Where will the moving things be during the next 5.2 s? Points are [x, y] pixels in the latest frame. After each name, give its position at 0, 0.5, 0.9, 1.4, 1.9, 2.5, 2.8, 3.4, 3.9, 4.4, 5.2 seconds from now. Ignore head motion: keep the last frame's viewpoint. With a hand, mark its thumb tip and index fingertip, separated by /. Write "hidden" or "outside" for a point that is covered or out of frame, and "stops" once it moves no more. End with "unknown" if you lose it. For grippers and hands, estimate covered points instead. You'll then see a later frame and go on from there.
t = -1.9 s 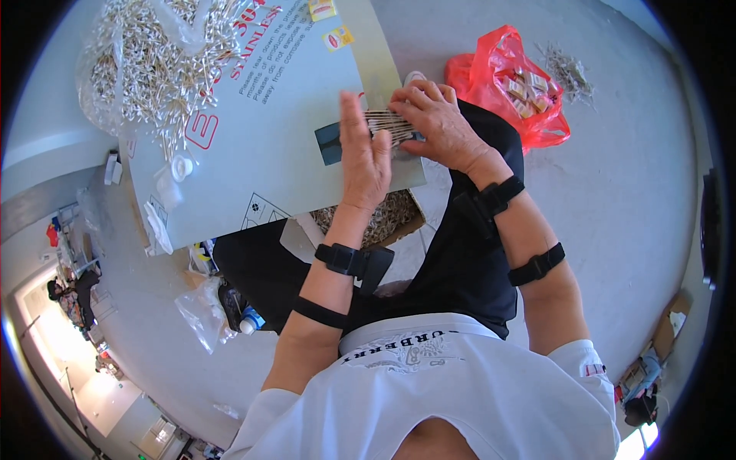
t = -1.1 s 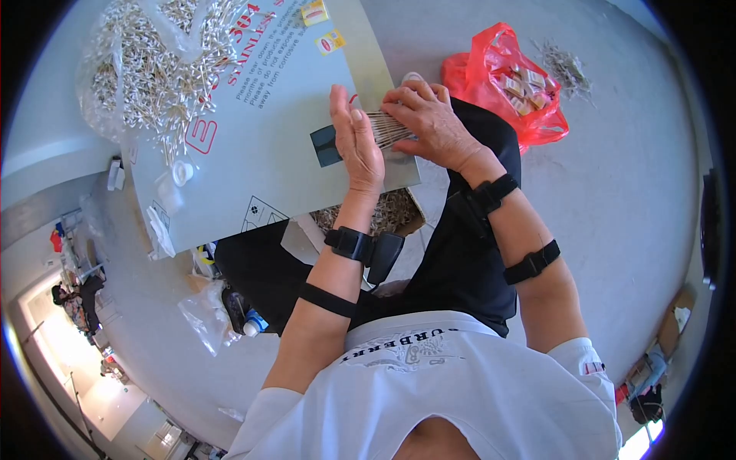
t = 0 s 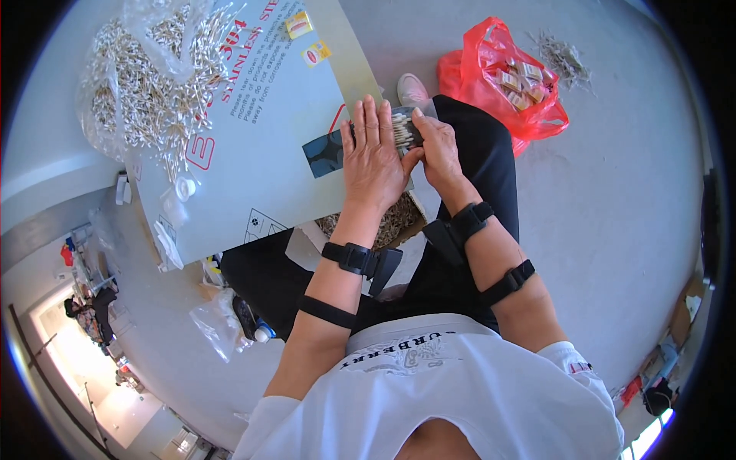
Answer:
bundle of wooden cotton swabs: [398, 131] [393, 130] [399, 133] [386, 131] [393, 129] [394, 133] [393, 132] [385, 131] [390, 133] [391, 137] [383, 132]
yellow paper label: [316, 53] [316, 53] [316, 53] [316, 53] [316, 53] [316, 53] [316, 53] [316, 53] [316, 53] [328, 59] [362, 143]
left hand: [419, 148]/[383, 102] [407, 144]/[369, 100] [410, 152]/[387, 108] [352, 121]/[337, 97] [406, 162]/[379, 119] unknown
right hand: [412, 113]/[407, 128] [408, 113]/[405, 128] [404, 111]/[406, 126] [404, 102]/[397, 118] [396, 124]/[394, 126] [396, 114]/[394, 120] [395, 111]/[393, 117] [392, 114]/[393, 120] [408, 109]/[406, 122] [420, 106]/[418, 122] [392, 115]/[397, 118]

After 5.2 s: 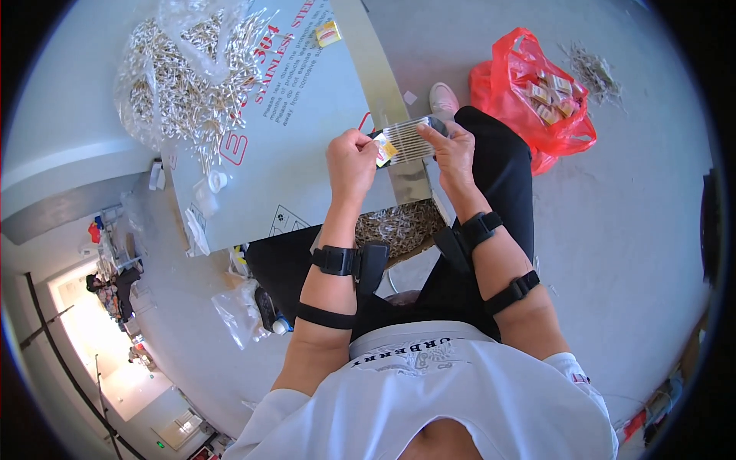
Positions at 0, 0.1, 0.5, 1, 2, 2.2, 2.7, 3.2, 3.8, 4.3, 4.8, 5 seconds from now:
yellow paper label: [384, 149] [383, 146] [400, 144] [390, 143] [388, 140] [397, 144] [402, 141] [412, 139] [408, 139] stops
left hand: [374, 143]/[373, 150] [372, 142]/[371, 147] [384, 140]/[382, 143] [374, 139]/[372, 144] [372, 135]/[372, 141] [380, 139]/[381, 142] [386, 142]/[382, 138] [398, 135]/[390, 129] [411, 172]/[393, 136] [418, 170]/[385, 132] [418, 167]/[376, 131] unknown
right hand: [416, 124]/[420, 127] [417, 123]/[423, 127] [416, 125]/[419, 128] [416, 124]/[419, 128] [416, 125]/[419, 127] [416, 126]/[419, 127] [417, 127]/[419, 127] [418, 127]/[420, 128] [419, 124]/[420, 126] [427, 112]/[423, 129] stops

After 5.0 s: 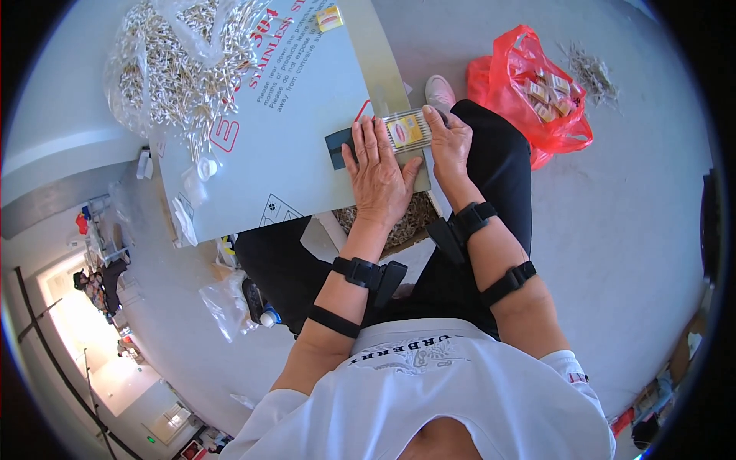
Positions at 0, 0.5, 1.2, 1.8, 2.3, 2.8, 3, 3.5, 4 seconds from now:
small clear plastic bag: [427, 124] [431, 124] [436, 122] [444, 119] [441, 118] [447, 118] [448, 118] [448, 119] [434, 120]
right hand: [426, 105]/[422, 118] [432, 104]/[422, 116] [432, 118]/[425, 130] [448, 102]/[444, 116] [435, 104]/[433, 115] [451, 119]/[446, 132] [448, 125]/[450, 138] [442, 141]/[445, 139] [424, 140]/[429, 143]

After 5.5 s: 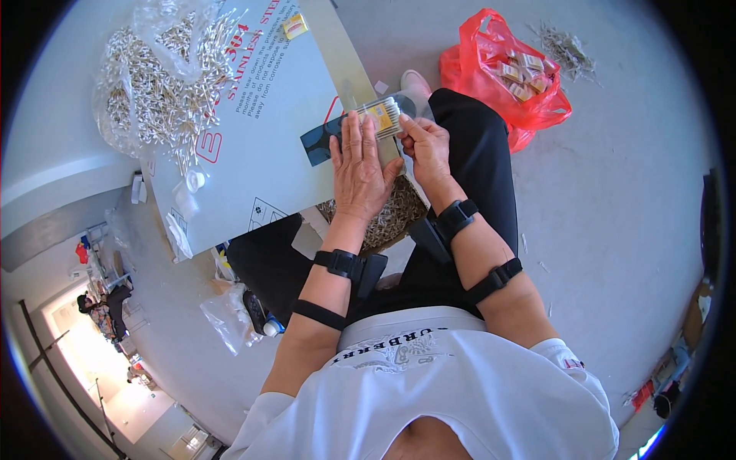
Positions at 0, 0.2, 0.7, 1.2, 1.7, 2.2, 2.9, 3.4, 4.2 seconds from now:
bundle of wooden cotton swabs: [379, 118] [374, 120] [370, 121] [317, 134] hidden hidden [278, 140] stops
small clear plastic bag: [405, 109] [401, 110] [400, 110] [385, 117] hidden hidden [380, 110] stops
small bunch of cotton swabs: hidden hidden hidden hidden hidden [221, 61] [249, 118] [246, 118] [269, 126]
left hand: [403, 159]/[370, 116] [388, 148]/[336, 121] [389, 151]/[339, 120] [278, 160]/[257, 147] [261, 152]/[253, 138] [256, 147]/[248, 139] [251, 156]/[242, 146] [265, 167]/[255, 162] [263, 156]/[245, 133]
right hand: [404, 112]/[401, 127] [404, 110]/[403, 126] [401, 112]/[403, 131] [376, 118]/[382, 99] [248, 102]/[236, 66] [216, 72]/[217, 64] [272, 142]/[272, 118] [258, 124]/[255, 112] [287, 125]/[282, 114]

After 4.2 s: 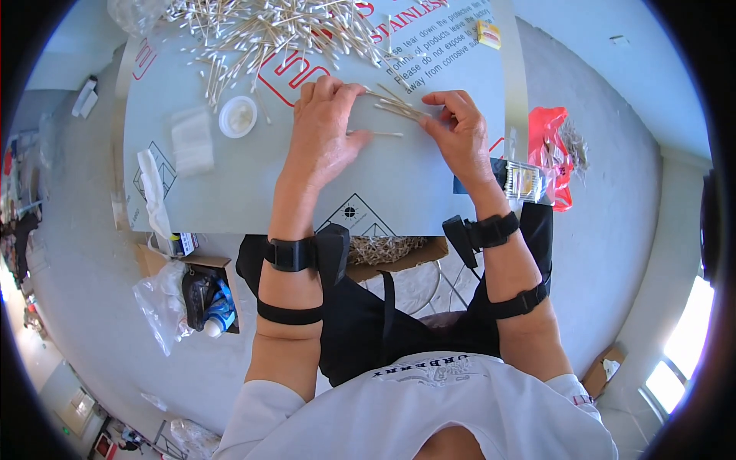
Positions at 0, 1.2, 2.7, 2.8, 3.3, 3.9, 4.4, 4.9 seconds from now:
small bunch of cotton swabs: [398, 106] [401, 115] [403, 142] [397, 142] [400, 142] [416, 153] stops
left hand: [361, 136]/[360, 93] [372, 136]/[370, 110] [381, 131]/[385, 124] [367, 119]/[372, 113] [376, 144]/[377, 122] [402, 158]/[398, 145] [399, 154]/[401, 142] [400, 152]/[400, 141]
right hand: [424, 122]/[425, 105] [417, 137]/[426, 114] [410, 106]/[420, 100] [423, 110]/[431, 111] [447, 202]/[455, 198] [430, 70]/[437, 60] [395, 78]/[408, 59] [416, 85]/[426, 83]

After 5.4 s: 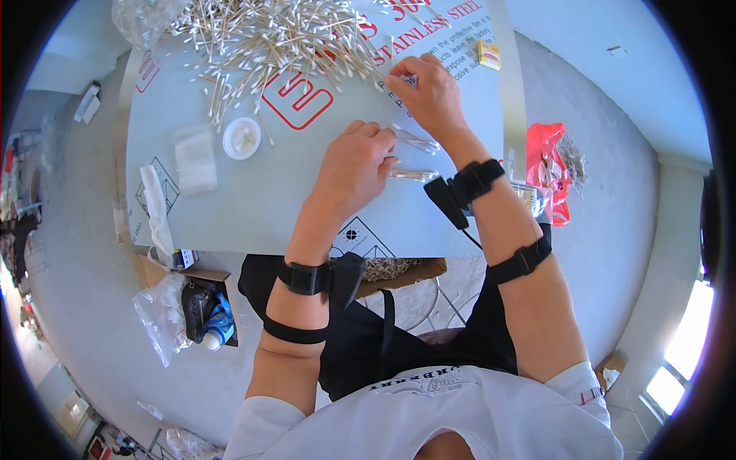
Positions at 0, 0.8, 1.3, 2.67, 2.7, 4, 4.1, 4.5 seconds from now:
small bunch of cotton swabs: [413, 175] [413, 175] [405, 169] [417, 169] [418, 169] [464, 186] [461, 186] [457, 188]
left hand: [390, 160]/[388, 152] [394, 151]/[397, 128] [391, 161]/[398, 140] [404, 164]/[395, 126] [405, 164]/[395, 125] [435, 164]/[440, 148] [432, 164]/[438, 153] [423, 150]/[426, 141]
right hand: [389, 82]/[397, 78] [415, 135]/[418, 128] [375, 77]/[387, 79] [438, 141]/[433, 127] [438, 142]/[434, 123] [481, 152]/[472, 139] [481, 148]/[473, 136] [487, 161]/[476, 150]

